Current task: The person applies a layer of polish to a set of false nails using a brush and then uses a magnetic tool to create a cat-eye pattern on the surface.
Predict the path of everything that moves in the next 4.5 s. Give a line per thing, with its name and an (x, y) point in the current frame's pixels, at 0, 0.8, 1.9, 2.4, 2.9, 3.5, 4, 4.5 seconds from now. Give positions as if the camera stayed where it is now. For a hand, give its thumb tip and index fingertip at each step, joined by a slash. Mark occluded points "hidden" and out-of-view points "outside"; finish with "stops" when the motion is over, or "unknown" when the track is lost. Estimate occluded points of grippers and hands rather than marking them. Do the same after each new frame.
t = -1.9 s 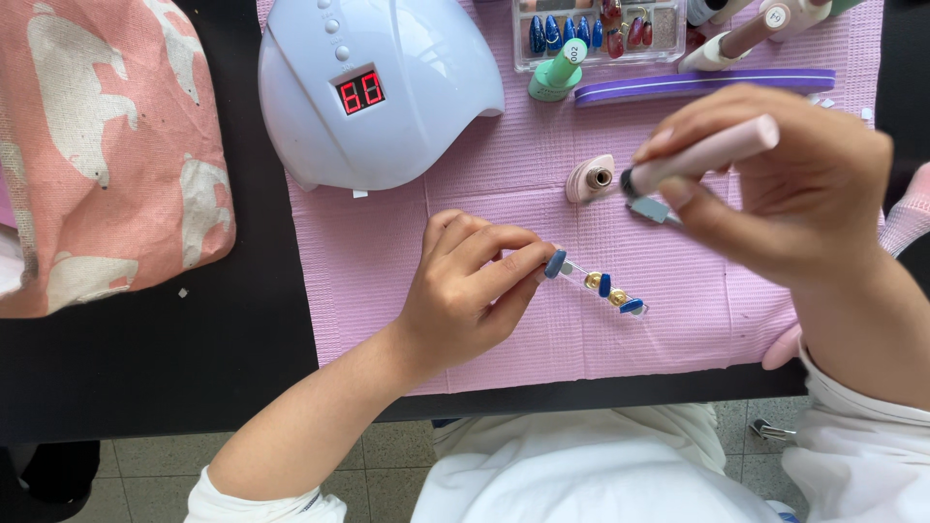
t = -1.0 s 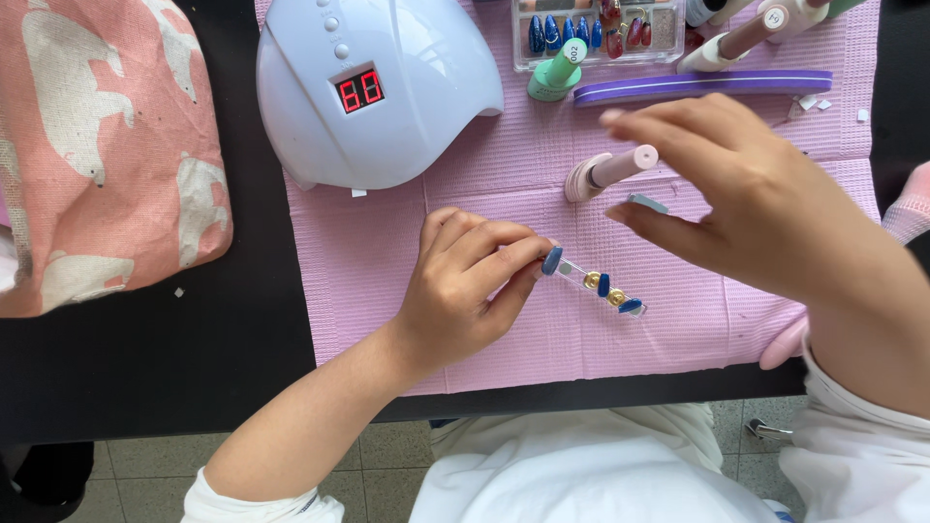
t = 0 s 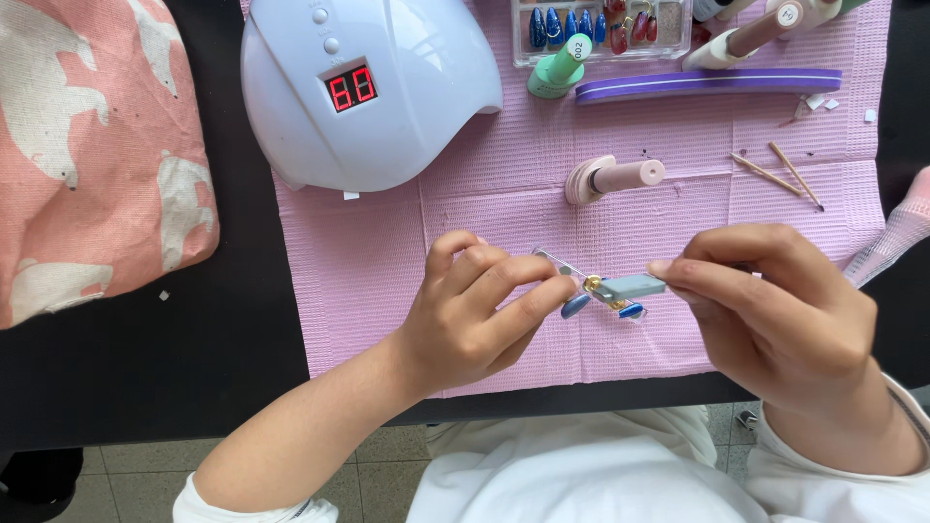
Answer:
gray-blue magnet tool: (636, 286) (603, 294) (601, 295) (602, 295) (632, 321) (602, 315) stops
right hand: (680, 274)/(669, 263) (656, 282)/(631, 274) (661, 283)/(630, 275) (658, 286)/(628, 278) (665, 295)/(656, 295) (644, 295)/(621, 295) stops

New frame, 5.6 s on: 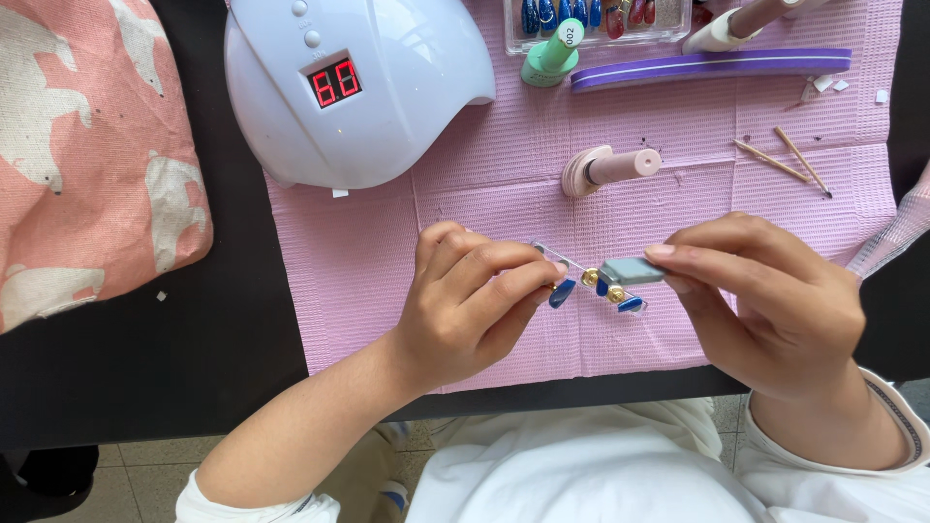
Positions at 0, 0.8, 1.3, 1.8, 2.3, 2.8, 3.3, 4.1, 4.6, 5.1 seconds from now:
gray-blue magnet tool: (638, 270) (604, 279) (604, 278) (690, 249) (602, 269) (595, 276) (595, 276) (607, 273) (599, 284) (599, 284)
blue false nail on gold holder: (561, 292) (562, 289) (564, 289) (550, 275) (556, 282) (555, 283) (554, 282) (568, 286) stops
right hand: (668, 263)/(663, 253) (666, 260)/(629, 263) (667, 263)/(629, 261) (714, 243)/(721, 224) (641, 281)/(631, 259) (637, 287)/(622, 266) (638, 287)/(624, 268) (646, 275)/(630, 262) (632, 285)/(626, 272) (636, 284)/(628, 273)

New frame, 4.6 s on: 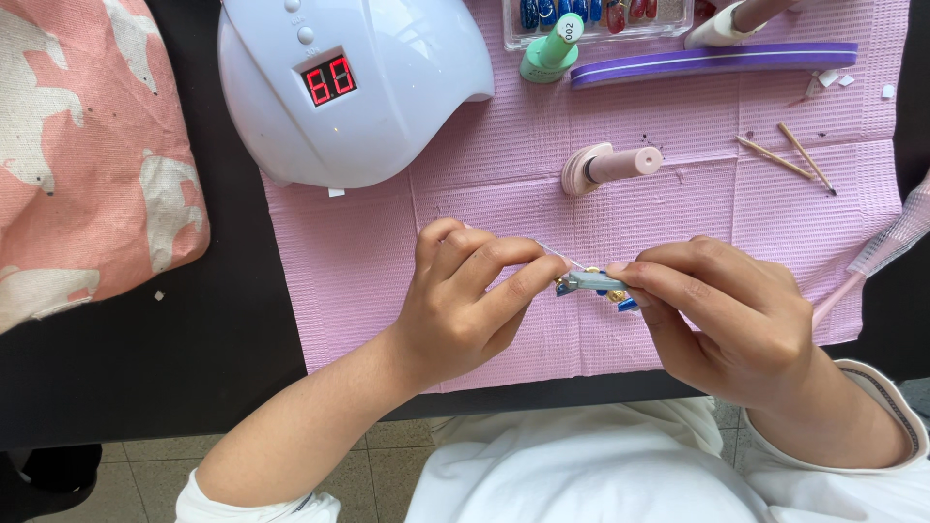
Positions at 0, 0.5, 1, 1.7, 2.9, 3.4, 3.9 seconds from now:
gray-blue magnet tool: (599, 282) (599, 282) (598, 281) (701, 249) (602, 293) stops
blue false nail on gold holder: (564, 286) (564, 288) (564, 288) (546, 263) (552, 278) stops
left hand: (535, 266)/(560, 264) (543, 266)/(560, 262) (550, 270)/(557, 262) (534, 264)/(541, 251) (535, 268)/(542, 265) stops
right hand: (632, 283)/(626, 270) (635, 282)/(627, 271) (636, 283)/(630, 273) (720, 243)/(739, 224) (637, 271)/(620, 275) stops

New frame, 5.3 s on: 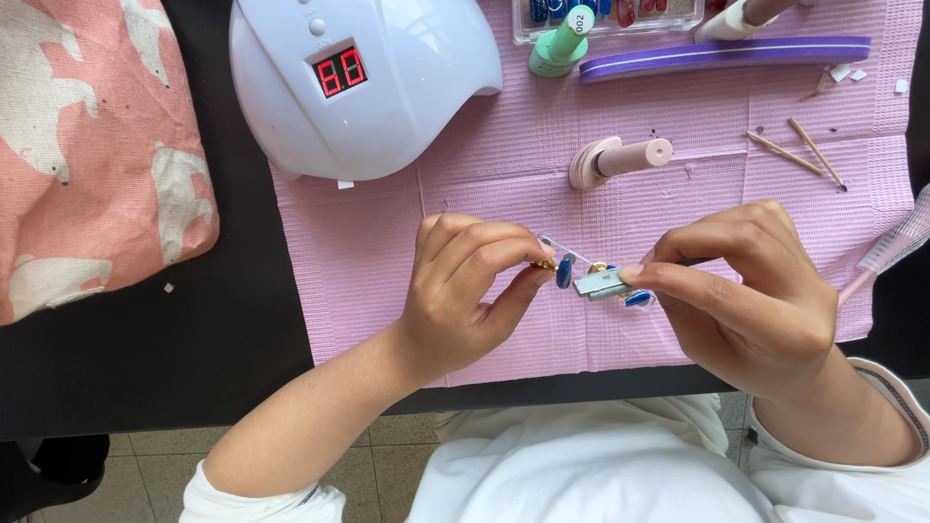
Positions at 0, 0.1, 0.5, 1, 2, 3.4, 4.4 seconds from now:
gray-blue magnet tool: (607, 283) (609, 282) (608, 286) (604, 291) (625, 299) (603, 292) (630, 276)
right hand: (648, 266)/(631, 270) (651, 261)/(633, 268) (648, 265)/(630, 273) (651, 267)/(627, 278) (672, 272)/(651, 285) (650, 271)/(632, 279) (675, 259)/(662, 263)

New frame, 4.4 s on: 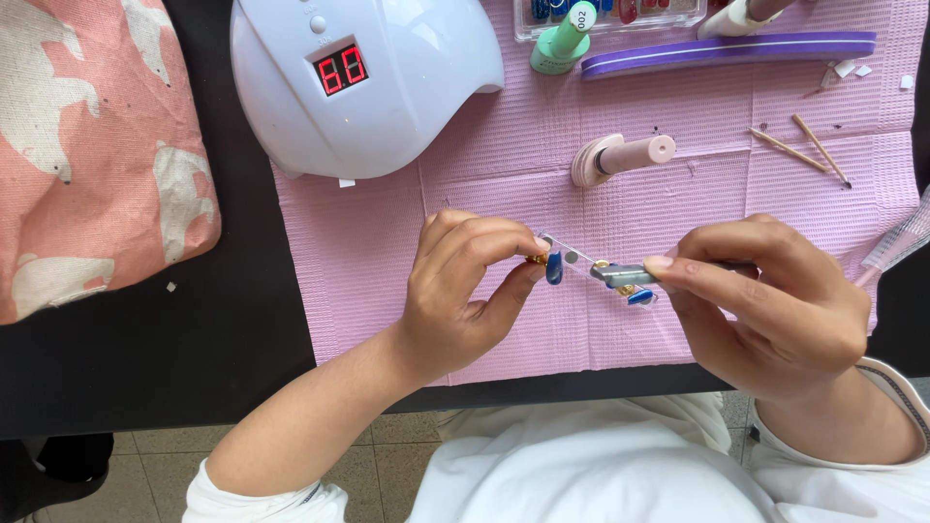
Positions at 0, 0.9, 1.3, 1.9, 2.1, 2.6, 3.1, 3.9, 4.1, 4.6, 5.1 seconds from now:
gray-blue magnet tool: (631, 275) (613, 286) (604, 292) (621, 292) (613, 284) (612, 286) (610, 287) (607, 288) (605, 290) (592, 351) (607, 300)
right hand: (676, 257)/(663, 261) (657, 264)/(646, 273) (653, 276)/(635, 280) (661, 275)/(654, 276) (660, 265)/(647, 273) (657, 268)/(648, 276) (654, 269)/(641, 278) (648, 273)/(639, 279) (647, 277)/(636, 282) (638, 341)/(616, 333) (652, 291)/(643, 292)

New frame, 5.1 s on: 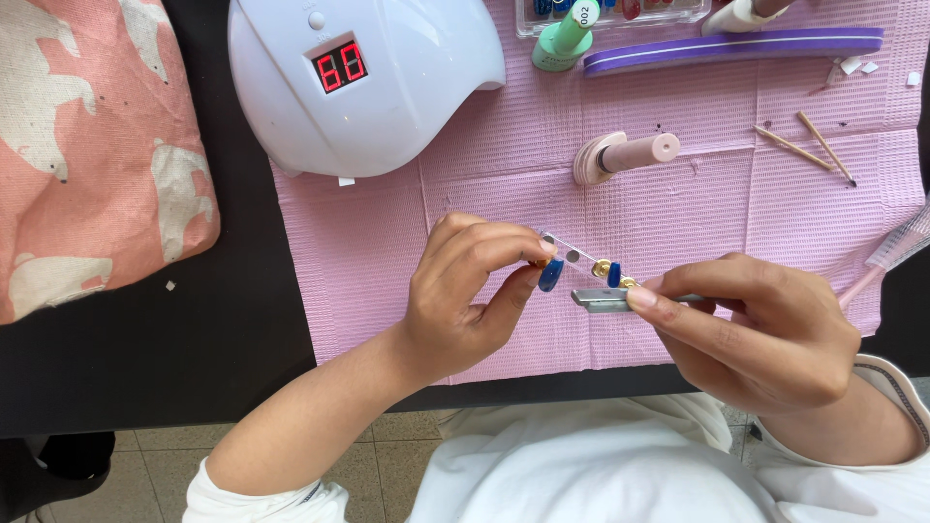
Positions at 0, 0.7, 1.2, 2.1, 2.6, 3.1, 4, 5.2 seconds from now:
gray-blue magnet tool: (609, 299) (605, 300) (604, 300) (609, 405) (646, 298) (665, 264) (617, 276) (626, 277)
blue false nail on gold holder: (549, 273) (553, 278) (556, 275) (551, 270) (550, 280) (576, 280) stops
left hand: (537, 264)/(545, 255) (539, 266)/(548, 259) (541, 265)/(546, 257) (539, 265)/(541, 253) (538, 269)/(555, 263) (543, 257)/(565, 258) (564, 266)/(566, 259) (557, 261)/(566, 261)
right hand: (654, 291)/(645, 292) (638, 293)/(642, 290) (637, 293)/(643, 292) (655, 370)/(624, 379) (666, 294)/(667, 274) (695, 278)/(677, 249) (641, 287)/(633, 266) (645, 290)/(643, 269)

